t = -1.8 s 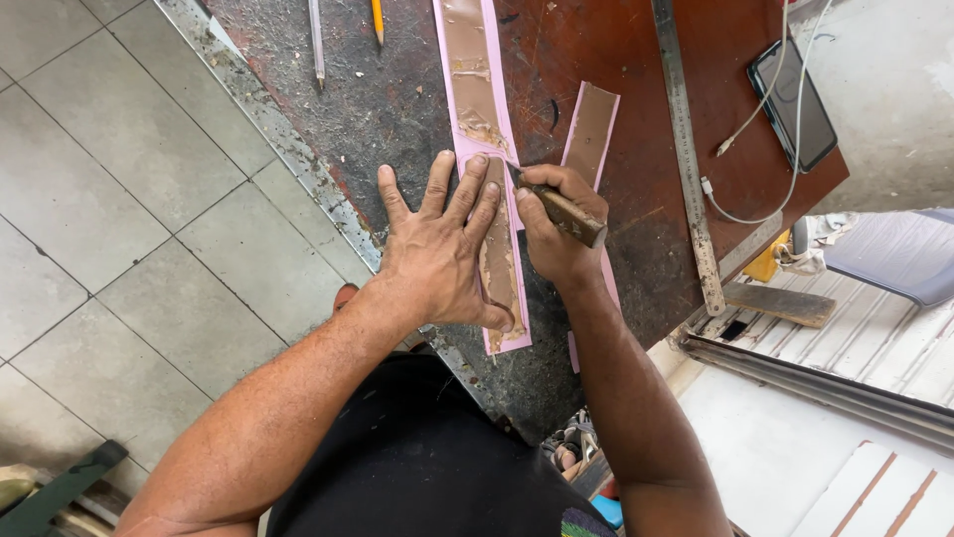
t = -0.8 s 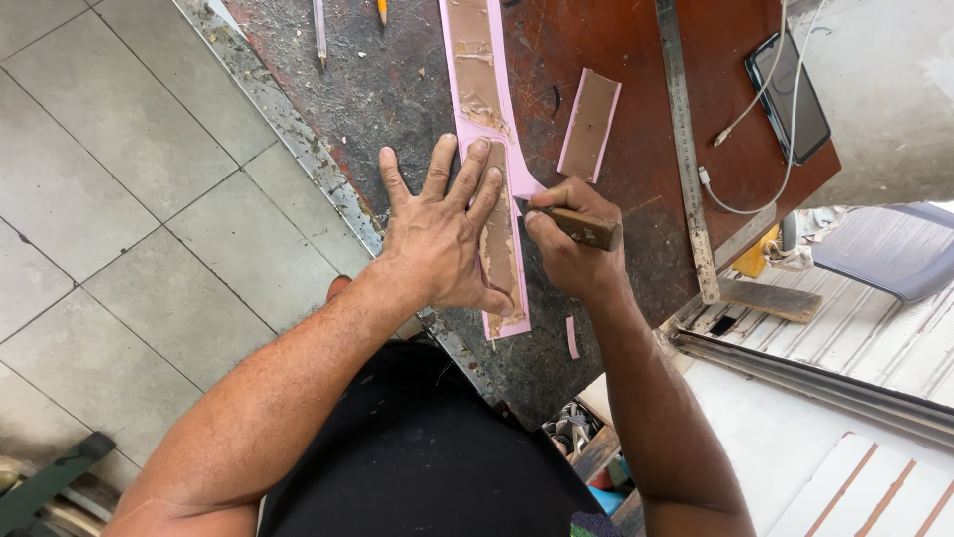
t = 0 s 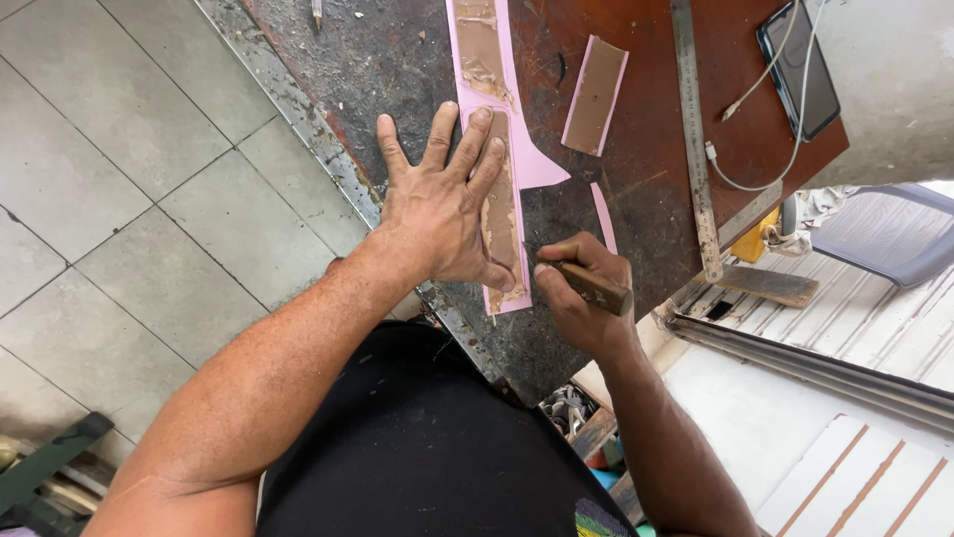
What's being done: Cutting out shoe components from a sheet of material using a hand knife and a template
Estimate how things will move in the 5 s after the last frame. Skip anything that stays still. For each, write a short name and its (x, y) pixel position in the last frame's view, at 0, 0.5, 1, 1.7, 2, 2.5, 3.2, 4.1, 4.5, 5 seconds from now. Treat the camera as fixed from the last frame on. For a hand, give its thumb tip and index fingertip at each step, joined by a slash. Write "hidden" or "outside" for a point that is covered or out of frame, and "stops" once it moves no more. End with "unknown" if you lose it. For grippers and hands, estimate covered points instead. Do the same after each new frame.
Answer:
wooden-handled knife: (587, 285) (589, 334) (611, 393) (566, 171) (628, 138) (636, 317) (664, 276) (586, 254) (542, 237) (636, 65)
pink sheet with brown panels: (492, 110) (492, 110) (492, 110) (494, 118) (502, 123) (575, 168) (512, 131) (515, 146) (487, 139) (486, 136)
thin pink sliver: hidden hidden hidden hidden (547, 275) (472, 173) (368, 30) hidden hidden hidden
left hand: (520, 289)/(501, 141) (518, 287)/(502, 140) (515, 291)/(499, 139) (494, 227)/(494, 140) (509, 209)/(447, 119) (533, 204)/(602, 147) (520, 95)/(528, 114) (449, 129)/(479, 66) (488, 89)/(505, 38) (533, 84)/outside
right hand: (543, 266)/(541, 258) (543, 313)/(544, 302) (560, 382)/(557, 372) (537, 190)/(562, 167) (568, 167)/(587, 155) (567, 310)/(589, 279) (627, 265)/(653, 271) (549, 256)/(592, 246) (515, 236)/(519, 228) (596, 42)/(614, 28)

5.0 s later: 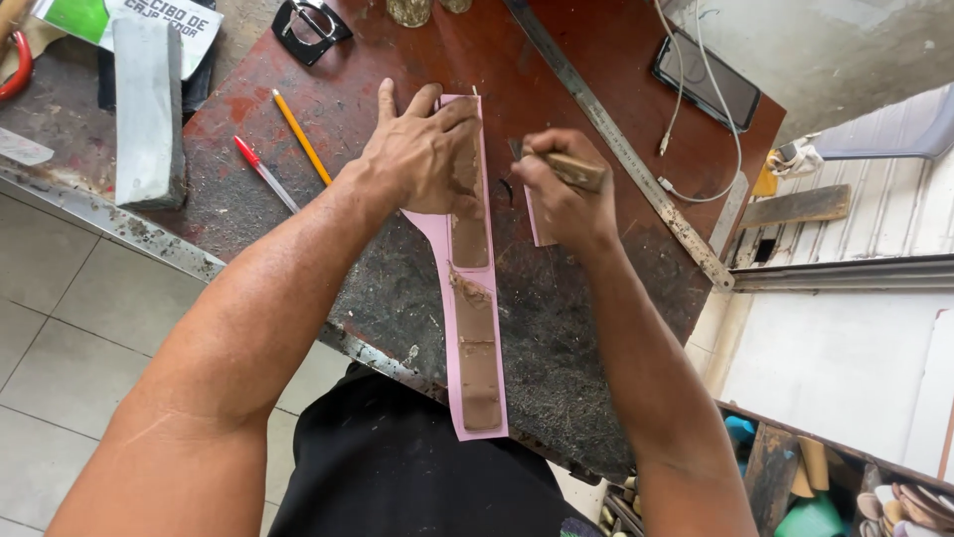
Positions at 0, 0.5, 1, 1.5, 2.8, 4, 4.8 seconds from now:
wooden-handled knife: (563, 167) (528, 123) (522, 123) (520, 122) (529, 123) (525, 122) (520, 135)
left hand: (489, 216)/(481, 121) (486, 216)/(476, 97) (478, 207)/(474, 99) (478, 207)/(472, 101) (473, 184)/(472, 108) (478, 190)/(474, 100) (482, 189)/(473, 99)
right hand: (523, 165)/(532, 150) (503, 119)/(504, 105) (495, 116)/(498, 102) (491, 112)/(496, 99) (507, 105)/(499, 96) (506, 112)/(497, 101) (500, 126)/(495, 113)

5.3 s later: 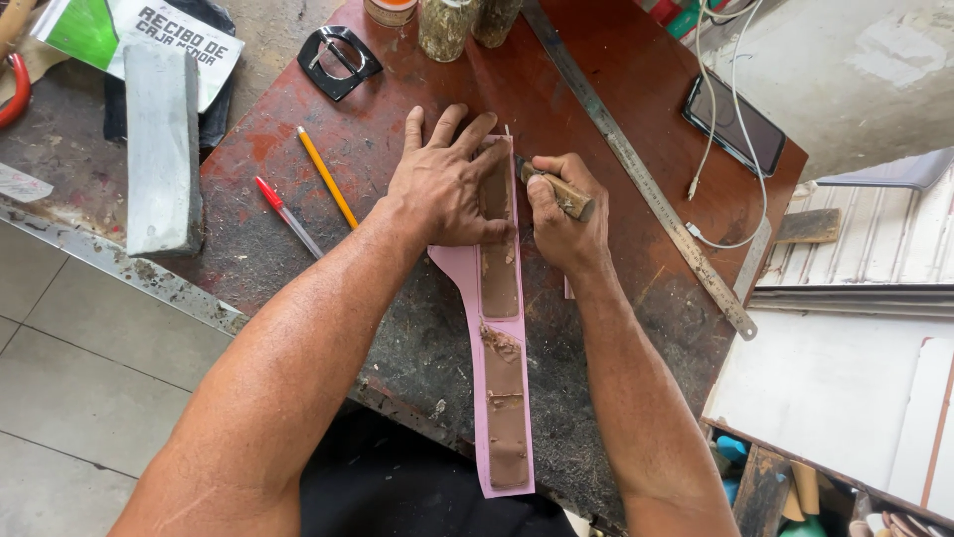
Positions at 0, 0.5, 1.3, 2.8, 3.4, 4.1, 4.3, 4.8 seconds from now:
wooden-handled knife: (559, 191) (561, 200) (563, 215) (562, 251) (562, 277) (564, 311) (565, 317) (565, 336)
left hand: (512, 233)/(503, 148) (514, 232)/(505, 150) (499, 178)/(506, 159) (505, 205)/(510, 156) (514, 235)/(509, 158) (514, 264)/(507, 151) (511, 280)/(510, 150) (490, 255)/(511, 234)
right hand: (539, 181)/(533, 163) (540, 189)/(534, 170) (541, 206)/(535, 196) (540, 239)/(536, 225) (539, 263)/(535, 248) (538, 296)/(536, 278) (539, 302)/(537, 286) (538, 322)/(538, 303)

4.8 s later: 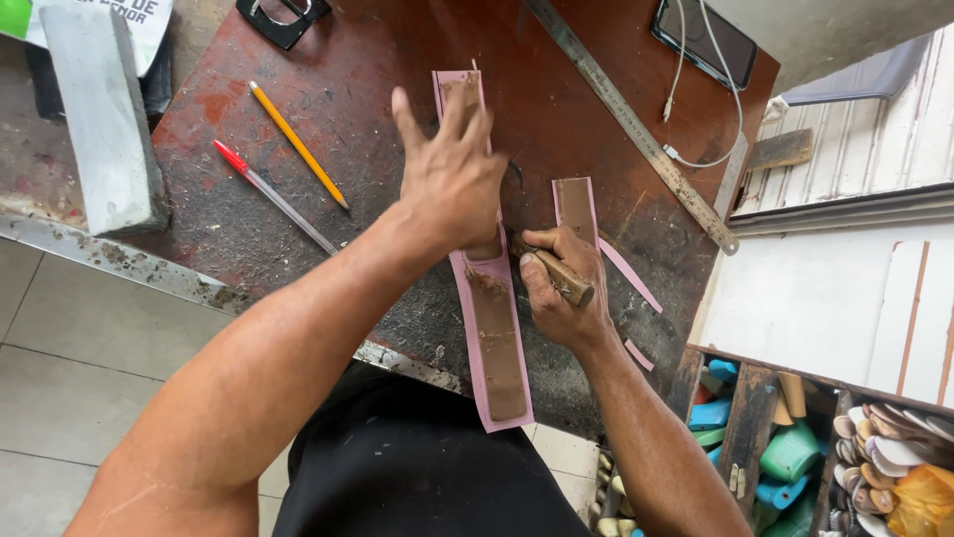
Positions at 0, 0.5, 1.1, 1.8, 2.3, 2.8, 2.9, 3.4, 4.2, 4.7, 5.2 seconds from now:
wooden-handled knife: (556, 272) (557, 289) (559, 311) (553, 296) (552, 259) (564, 236) (568, 241) (567, 263) (553, 282) (544, 294) (530, 303)
pink sheet with brown panels: (483, 263) (483, 263) (483, 263) (481, 262) (484, 265) (500, 249) stops
left hand: (473, 200)/(491, 177) (502, 243)/(495, 164) (502, 246)/(495, 168) (455, 216)/(503, 203) (464, 225)/(476, 182) (436, 236)/(431, 185) (442, 242)/(448, 194) (491, 235)/(488, 228) (491, 228)/(479, 230) (486, 243)/(487, 231) (486, 239)/(495, 225)
right hand: (528, 261)/(526, 242) (530, 280)/(528, 260) (531, 297)/(529, 278) (527, 292)/(520, 277) (535, 273)/(516, 259) (536, 251)/(525, 233) (535, 250)/(525, 229) (531, 259)/(529, 237) (522, 253)/(529, 242) (519, 267)/(527, 257) (506, 268)/(518, 259)

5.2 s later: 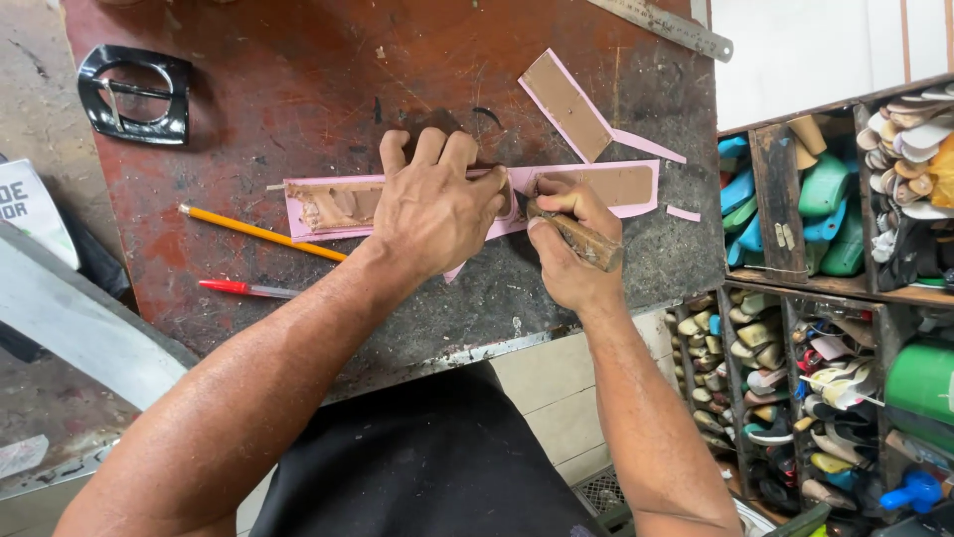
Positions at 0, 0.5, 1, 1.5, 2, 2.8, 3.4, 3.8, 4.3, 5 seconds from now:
wooden-handled knife: (575, 237) (574, 259) (565, 270) (598, 278) (570, 161) (528, 116) (532, 115) (538, 117) (547, 120) (553, 129)
pink sheet with brown panels: (508, 200) (508, 200) (508, 200) (521, 197) (453, 148) (453, 158) stops
left hand: (497, 199)/(495, 178) (499, 198)/(496, 176) (503, 202)/(498, 177) (507, 204)/(501, 189) (474, 179)/(448, 151) (488, 206)/(455, 175) stops
right hand: (533, 217)/(540, 202) (535, 234)/(543, 220) (533, 243)/(540, 229) (565, 246)/(561, 235) (541, 187)/(527, 175) (501, 149)/(490, 147) (504, 149)/(494, 149) (508, 147)/(495, 150) (512, 150)/(502, 150) (515, 150)/(506, 148)

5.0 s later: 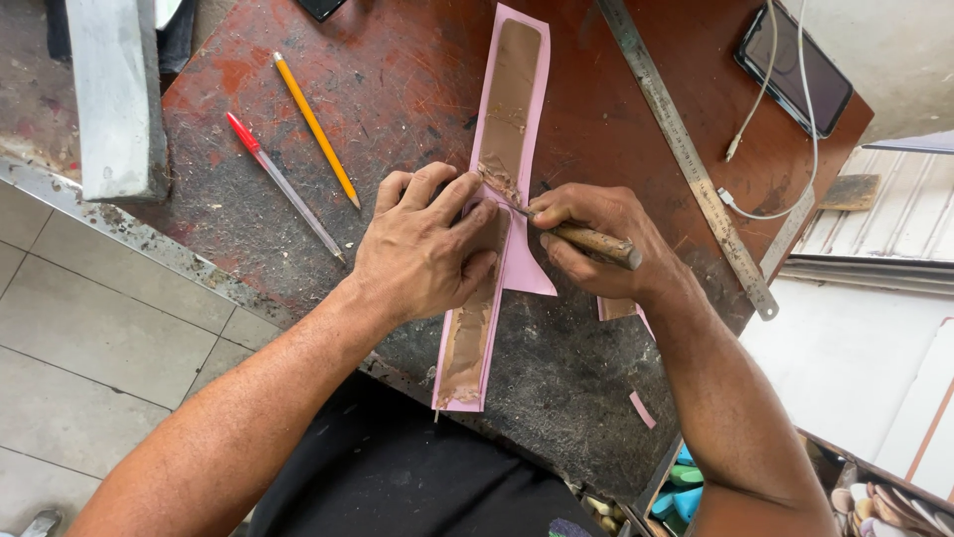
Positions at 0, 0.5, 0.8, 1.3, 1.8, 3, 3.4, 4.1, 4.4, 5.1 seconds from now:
wooden-handled knife: (587, 240) (578, 247) (575, 253) (570, 261) (568, 270) (571, 357) (460, 321) (477, 307) (468, 266) (536, 237)
pink sheet with brown panels: (498, 203) (498, 203) (498, 203) (498, 203) (498, 203) (498, 203) (498, 186) (505, 145) (502, 134) (507, 148)
brown strap with pink border: hidden hidden hidden hidden hidden (471, 308) (468, 291) (420, 303) (422, 313) (426, 301)
thin pink sliver: hidden hidden hidden hidden hidden (446, 424) (446, 424) (446, 424) (446, 424) (441, 389)
left hand: (490, 257)/(492, 210) (488, 255)/(491, 209) (488, 255)/(489, 208) (485, 254)/(487, 207) (486, 257)/(488, 204) (470, 228)/(480, 191) (441, 208)/(479, 165) (439, 206)/(485, 166) (445, 240)/(483, 169) (428, 260)/(478, 192)
right hand: (547, 233)/(540, 223) (537, 240)/(538, 227) (531, 240)/(536, 229) (528, 239)/(534, 228) (532, 243)/(539, 236) (525, 347)/(521, 352) (443, 337)/(483, 306) (432, 337)/(471, 285) (448, 292)/(494, 238) (487, 273)/(527, 236)

